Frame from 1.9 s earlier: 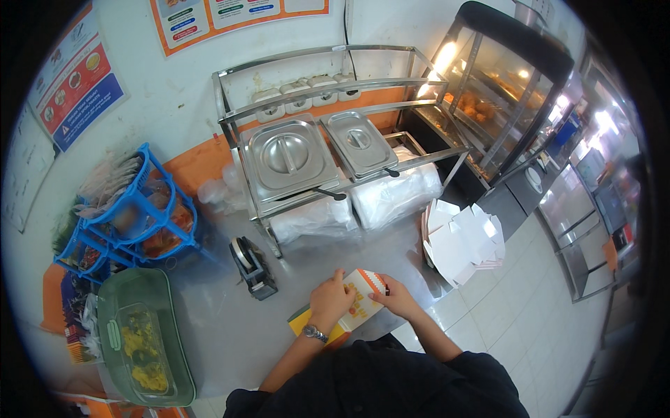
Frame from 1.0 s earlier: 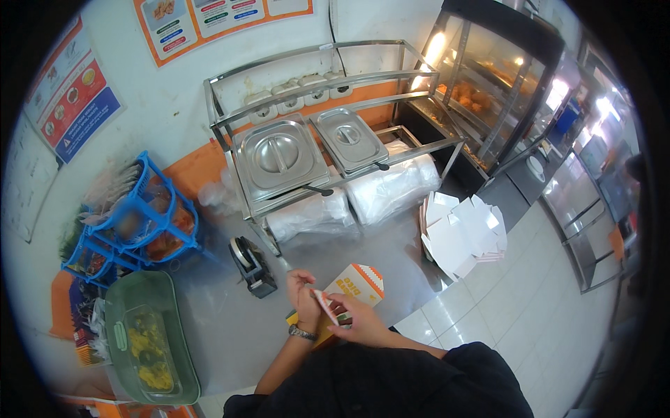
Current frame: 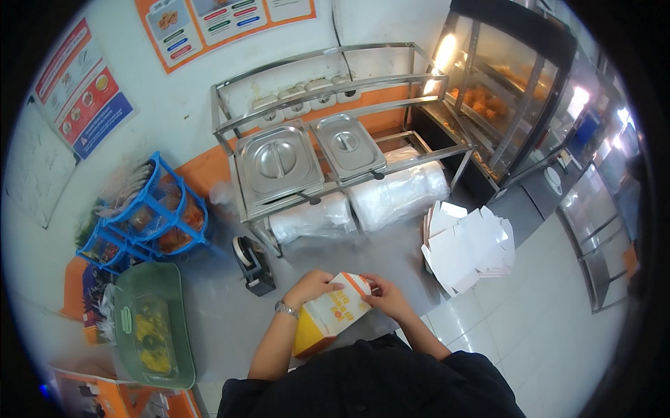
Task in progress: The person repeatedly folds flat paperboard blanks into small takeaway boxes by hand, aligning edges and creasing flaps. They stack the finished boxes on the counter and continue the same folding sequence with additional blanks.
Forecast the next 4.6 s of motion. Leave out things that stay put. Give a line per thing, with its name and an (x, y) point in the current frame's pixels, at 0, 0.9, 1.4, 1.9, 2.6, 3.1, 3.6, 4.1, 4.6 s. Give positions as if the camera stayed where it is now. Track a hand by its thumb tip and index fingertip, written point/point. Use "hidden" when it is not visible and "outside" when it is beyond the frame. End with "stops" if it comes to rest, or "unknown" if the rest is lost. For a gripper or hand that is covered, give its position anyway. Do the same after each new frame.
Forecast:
folded orange, white and yellow takeaway box: (334, 308) (322, 316) (321, 301) (328, 297) (305, 307) stops
printed paperboard box blank with green flap: (467, 249) (467, 249) (467, 249) (467, 249) (481, 241) (490, 335) hidden hidden hidden
left hand: (343, 287)/(334, 289) (326, 326)/(312, 304) (320, 314)/(310, 289) (315, 310)/(300, 288) (439, 339)/(442, 323) (486, 359)/(477, 347) outside outside outside
right hand: (362, 298)/(361, 277) (333, 302)/(335, 279) (331, 294)/(335, 269) (407, 272)/(424, 246) (467, 262)/(465, 262) (521, 343)/(528, 326) outside unknown

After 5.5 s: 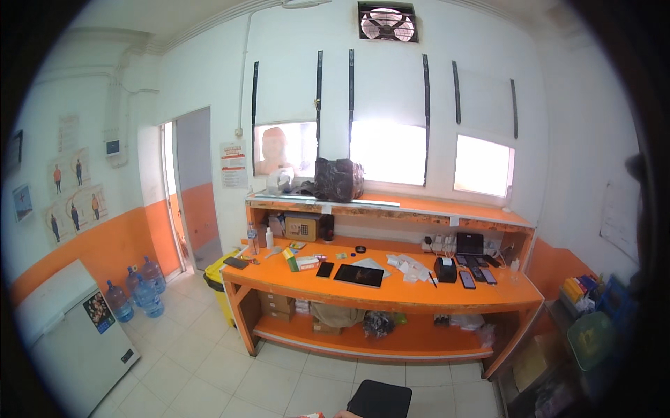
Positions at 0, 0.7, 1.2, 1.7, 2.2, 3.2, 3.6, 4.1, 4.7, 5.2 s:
printed paperboard box blank with green flap: (312, 415) (317, 404) (301, 378) (277, 364) (310, 325) (367, 298) (360, 306) (365, 300) (379, 311) (361, 328)
left hand: outside (335, 412)/(338, 410) (316, 386)/(316, 381) (291, 371)/(289, 370) (319, 341)/(318, 327) (366, 281)/(368, 288) (362, 298)/(355, 301) (347, 298)/(351, 300) (356, 313)/(362, 314) (349, 325)/(352, 326)
right hand: outside (340, 409)/(344, 410) (325, 384)/(328, 385) (293, 368)/(295, 367) (318, 328)/(318, 325) (378, 297)/(380, 295) (365, 304)/(367, 303) (353, 302)/(354, 300) (363, 314)/(364, 312) (364, 330)/(369, 326)

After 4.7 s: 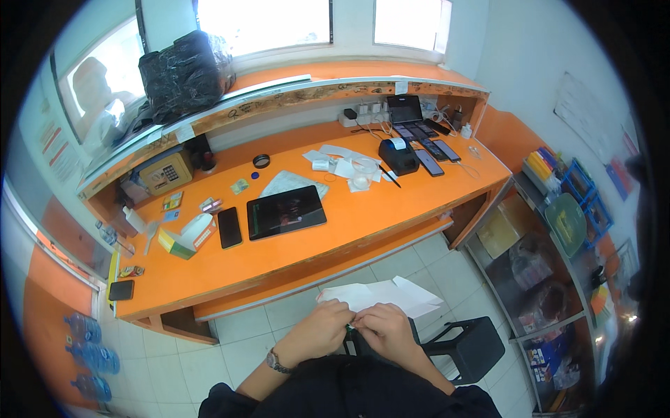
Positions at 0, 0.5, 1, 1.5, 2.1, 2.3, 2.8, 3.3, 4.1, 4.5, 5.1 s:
printed paperboard box blank with green flap: (375, 301) (355, 331) (337, 327) (338, 335) (338, 332) (336, 322) (326, 326) (336, 295) (289, 322) (290, 359) outside
left hand: (343, 327)/(352, 322) (339, 342)/(340, 337) (306, 331)/(301, 329) (329, 325)/(331, 323) (344, 325)/(342, 324) (349, 326)/(350, 327) (341, 336)/(341, 335) (356, 326)/(352, 319) (274, 302)/(275, 302) (287, 345)/(294, 342) outside
right hand: (359, 327)/(359, 326) (367, 340)/(368, 328) (387, 331)/(386, 325) (365, 327)/(362, 320) (365, 334)/(365, 332) (368, 337)/(367, 335) (355, 338)/(355, 337) (360, 312)/(366, 300) (303, 314)/(303, 309) (293, 355)/(296, 353) outside

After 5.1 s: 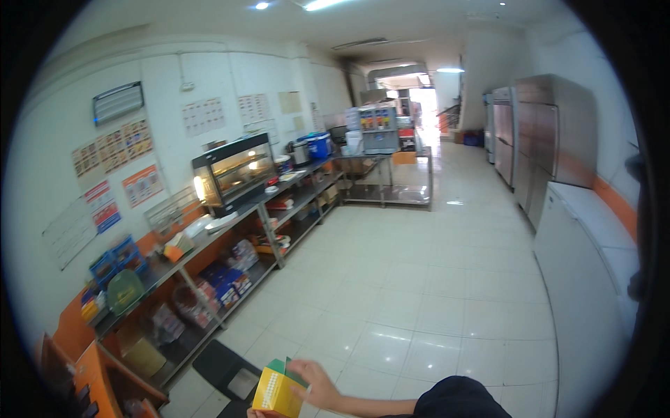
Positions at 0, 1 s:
printed paperboard box blank with green flap: (278, 390) (469, 351)
left hand: (258, 409)/(263, 403) (457, 348)/(454, 350)
right hand: (291, 387)/(289, 369) (466, 350)/(467, 347)

